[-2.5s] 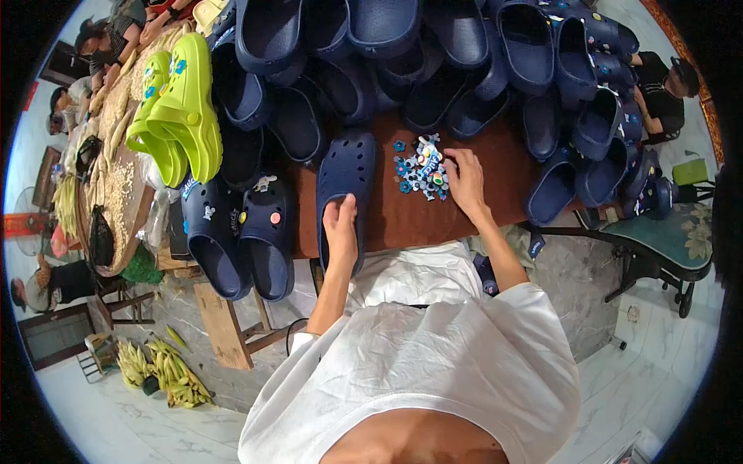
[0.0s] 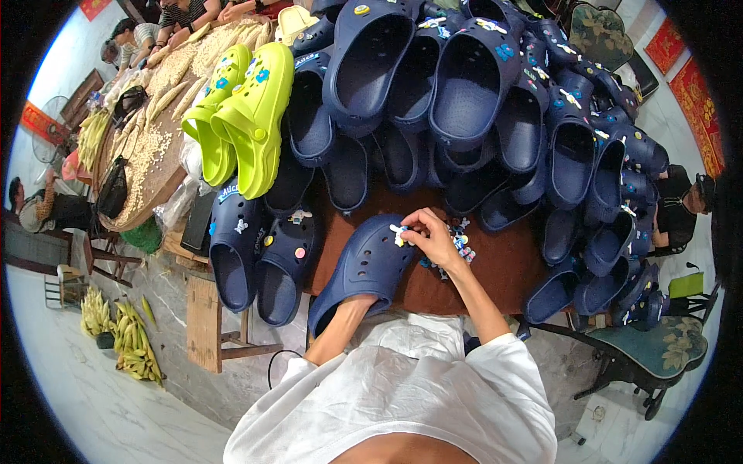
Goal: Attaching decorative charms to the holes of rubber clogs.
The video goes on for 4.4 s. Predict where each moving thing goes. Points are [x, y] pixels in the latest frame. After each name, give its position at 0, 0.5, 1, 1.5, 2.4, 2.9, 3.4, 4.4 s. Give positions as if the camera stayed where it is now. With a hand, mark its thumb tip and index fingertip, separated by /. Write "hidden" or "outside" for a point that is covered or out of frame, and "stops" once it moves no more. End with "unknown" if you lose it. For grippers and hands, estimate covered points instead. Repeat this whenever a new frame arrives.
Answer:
white long-eared character charm: [398, 234] [396, 240] [393, 238] [384, 234] [383, 229] stops
blue lettering charm: hidden hidden hidden hidden hidden hidden [454, 245] [416, 261]
left hand: [395, 226]/[400, 211] [395, 239]/[399, 224] [384, 252]/[388, 236] [392, 257]/[394, 242] [332, 272]/[341, 262] [346, 266]/[352, 260] [358, 268]/[364, 264] [365, 261]/[371, 256]
right hand: [403, 235]/[405, 227] [401, 241]/[404, 232] [394, 244]/[396, 230] [383, 238]/[391, 227] [384, 234]/[385, 219] [448, 222]/[443, 216] [466, 242]/[469, 238] [423, 259]/[424, 251]

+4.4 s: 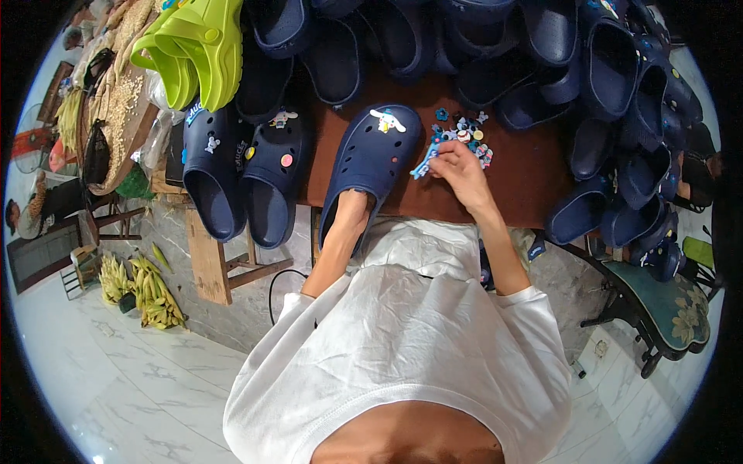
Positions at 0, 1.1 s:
blue lettering charm: [425, 161] [394, 159]
right hand: [433, 159]/[435, 150] [401, 177]/[401, 155]

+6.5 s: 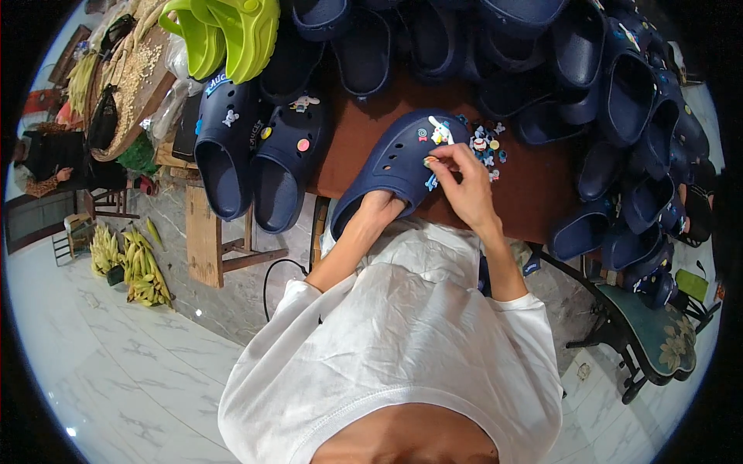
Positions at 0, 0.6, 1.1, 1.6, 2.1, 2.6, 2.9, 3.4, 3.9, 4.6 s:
navy rubber clog: [392, 171] [391, 174] [375, 174] [378, 176] [375, 176] [380, 170] [381, 167] [383, 163] [380, 159] [375, 169]
blue lettering charm: [432, 181] [430, 181] hidden hidden hidden hidden [418, 176] [420, 169] [431, 166] hidden
round green and orange charm: [430, 161] [424, 157] [414, 157] [418, 159] [410, 159] [383, 147] [381, 145] [381, 140] [395, 139] [414, 138]
left hand: [396, 157]/[408, 151] [377, 182]/[398, 161] [400, 183]/[404, 164] [403, 190]/[405, 174] [399, 186]/[402, 172] [369, 174]/[382, 164] [366, 170]/[375, 157] [367, 167]/[377, 154] [378, 166]/[385, 157] [395, 165]/[405, 165]
right hand: [432, 163]/[436, 155] [427, 158]/[427, 150] [417, 156]/[417, 147] [419, 158]/[426, 154] [410, 157]/[419, 154] [418, 172]/[412, 160] [496, 162]/[494, 154] [466, 164]/[470, 155] [480, 154]/[484, 149] [409, 169]/[398, 156]

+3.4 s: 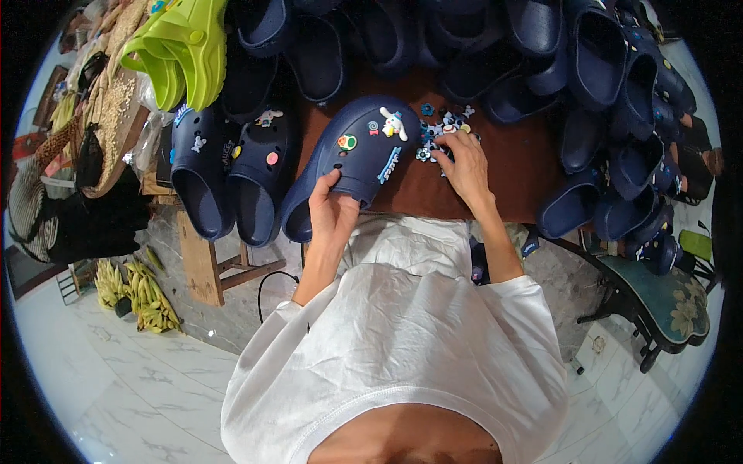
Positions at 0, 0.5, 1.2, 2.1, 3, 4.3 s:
navy rubber clog: [351, 165] [347, 161] [343, 172] [364, 163] [497, 169] outside
white long-eared character charm: [392, 124] [403, 121] [408, 123] [426, 122] [542, 159] hidden
blue lettering charm: [389, 165] [399, 161] hidden [422, 165] [519, 205] hidden
round green and orange charm: [346, 143] [360, 139] [376, 135] [383, 137] [480, 155] hidden
small pale figure charm: hidden hidden hidden [377, 160] [460, 182] hidden
small pink and blue medal charm: [373, 128] [386, 124] hidden [409, 122] [516, 153] hidden
left hand: [334, 171]/[345, 156] [346, 168]/[354, 159] [362, 165]/[372, 164] [370, 163]/[374, 153] [467, 178]/[477, 177] [389, 175]/[397, 164]
right hand: [438, 153]/[441, 143] [449, 141]/[453, 136] [375, 167]/[361, 156] [432, 172]/[430, 159] [414, 220]/[425, 201] [628, 32]/[590, 26]

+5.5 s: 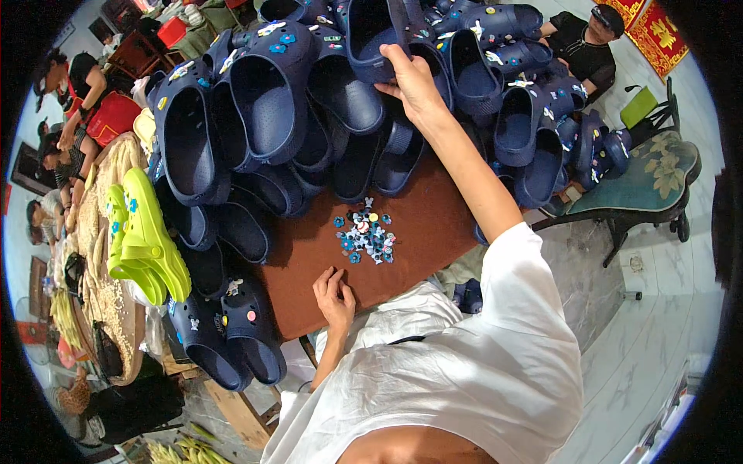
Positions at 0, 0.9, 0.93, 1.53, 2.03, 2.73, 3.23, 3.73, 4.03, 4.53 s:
navy rubber clog: [376, 32] [385, 39] [384, 40] [422, 174] [447, 234] [460, 215] [450, 219] stops
white long-eared character charm: hidden hidden hidden [400, 102] [436, 184] [442, 167] [432, 173] stops
blue lettering charm: hidden hidden hidden [439, 126] [460, 201] [467, 180] [457, 185] stops
round green and orange charm: hidden hidden hidden [392, 152] [428, 218] [442, 198] [430, 206] stops
small pale figure charm: hidden hidden hidden [407, 176] [437, 234] [453, 211] [440, 218] stops
small pink and blue medal charm: hidden hidden hidden [392, 121] [430, 198] [440, 179] [429, 186] stops
left hand: [342, 285]/[340, 273] [344, 287]/[342, 273] [344, 287]/[342, 273] [342, 283]/[341, 270] [342, 284]/[341, 271] [348, 283]/[345, 270] [347, 283]/[343, 270] [278, 319]/[270, 310] [260, 333]/[250, 330] [279, 208]/[285, 195]
right hand: [382, 47]/[376, 57] [389, 73]/[384, 72] [389, 78]/[386, 75] [453, 262]/[449, 226] [473, 300]/[466, 274] [487, 263]/[488, 253] [416, 264]/[414, 250] [378, 259]/[374, 244] stops

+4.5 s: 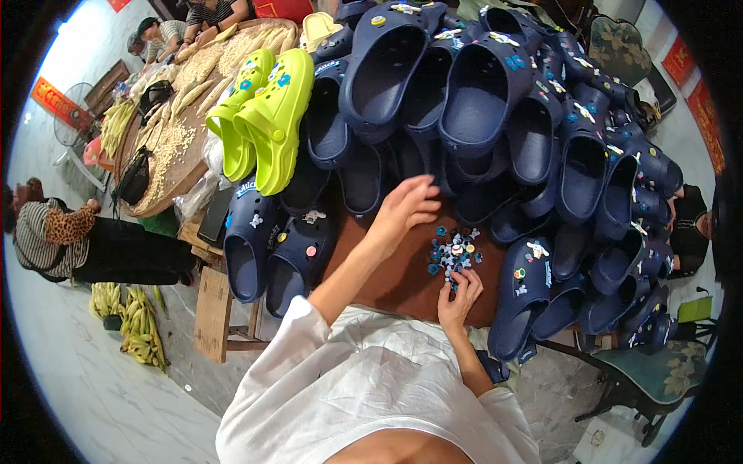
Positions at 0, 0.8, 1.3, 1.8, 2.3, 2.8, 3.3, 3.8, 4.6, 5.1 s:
navy clog with blue flower charms: [483, 93] [466, 189] [386, 279] [383, 278] [383, 273] [381, 274] [380, 275] [381, 275] [387, 272] [386, 271]
small pink and blue medal charm: hidden hidden hidden hidden hidden [424, 262] [395, 243] stops
left hand: [420, 187]/[427, 180] [391, 250]/[402, 232] [334, 328]/[341, 317] [334, 316]/[324, 299] [384, 268]/[391, 263] unknown
right hand: [449, 284]/[454, 274] [455, 285]/[458, 275] [459, 285]/[461, 275] [473, 288]/[475, 276] [474, 276]/[476, 268] [429, 265]/[428, 258] [400, 243]/[399, 236] [400, 245]/[397, 236] [469, 264]/[464, 255] [473, 284]/[472, 276]

